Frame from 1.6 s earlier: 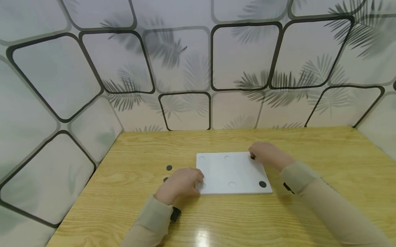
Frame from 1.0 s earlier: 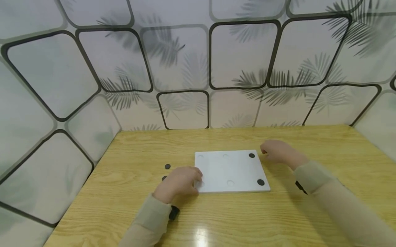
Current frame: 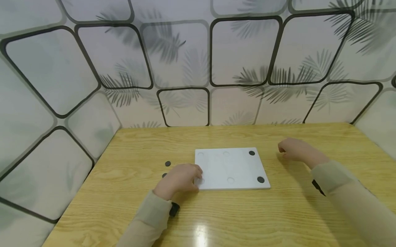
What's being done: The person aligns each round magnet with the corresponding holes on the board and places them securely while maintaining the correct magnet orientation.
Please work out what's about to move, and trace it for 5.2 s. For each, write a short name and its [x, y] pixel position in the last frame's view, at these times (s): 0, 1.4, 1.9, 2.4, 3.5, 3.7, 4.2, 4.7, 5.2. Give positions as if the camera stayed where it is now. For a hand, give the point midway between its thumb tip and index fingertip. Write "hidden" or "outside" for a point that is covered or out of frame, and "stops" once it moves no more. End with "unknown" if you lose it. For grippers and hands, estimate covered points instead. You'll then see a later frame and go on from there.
round black magnet: hidden [286, 158] [283, 158] [282, 157] [247, 151] [240, 151] [229, 154] [226, 156] [225, 155]

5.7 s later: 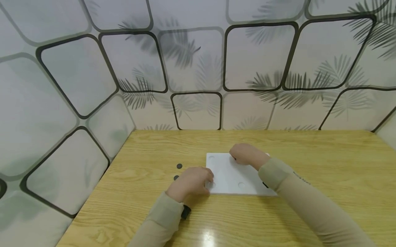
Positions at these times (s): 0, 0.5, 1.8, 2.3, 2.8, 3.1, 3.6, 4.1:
right hand: [236, 158] [236, 157] [255, 163] [265, 168] [269, 174] [271, 179] [272, 182] [272, 185]

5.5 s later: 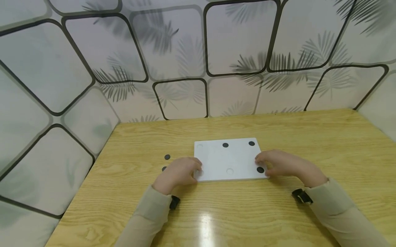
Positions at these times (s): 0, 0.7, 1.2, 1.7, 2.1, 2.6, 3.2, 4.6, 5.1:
left hand: [199, 177] [195, 172] [174, 158] [179, 161] [184, 168] [181, 175] [178, 178] [175, 179] [175, 178]

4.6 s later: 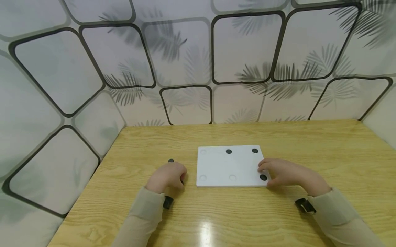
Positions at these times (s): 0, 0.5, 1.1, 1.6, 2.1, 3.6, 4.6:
round black magnet: [182, 181] [182, 181] [183, 179] [191, 176] [208, 171] [233, 176] [235, 178]
left hand: [178, 183] [178, 182] [181, 181] [188, 176] [205, 172] [231, 177] [232, 180]

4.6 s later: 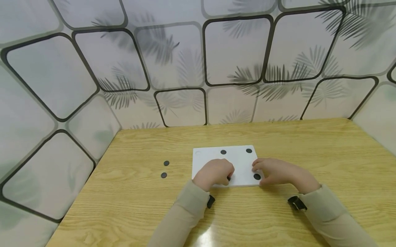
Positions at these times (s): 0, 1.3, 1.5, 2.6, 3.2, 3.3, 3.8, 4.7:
left hand: [227, 180] [227, 178] [227, 179] [227, 177] [227, 177] [225, 175] [215, 166] [195, 154]

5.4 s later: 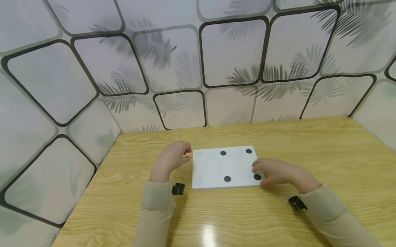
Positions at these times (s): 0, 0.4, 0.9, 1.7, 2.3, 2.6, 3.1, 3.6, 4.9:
round black magnet: hidden hidden hidden hidden hidden hidden hidden [172, 176] [184, 165]
left hand: [191, 156] [192, 164] [180, 170] [167, 177] [164, 178] [165, 177] [166, 179] [169, 176] [182, 166]

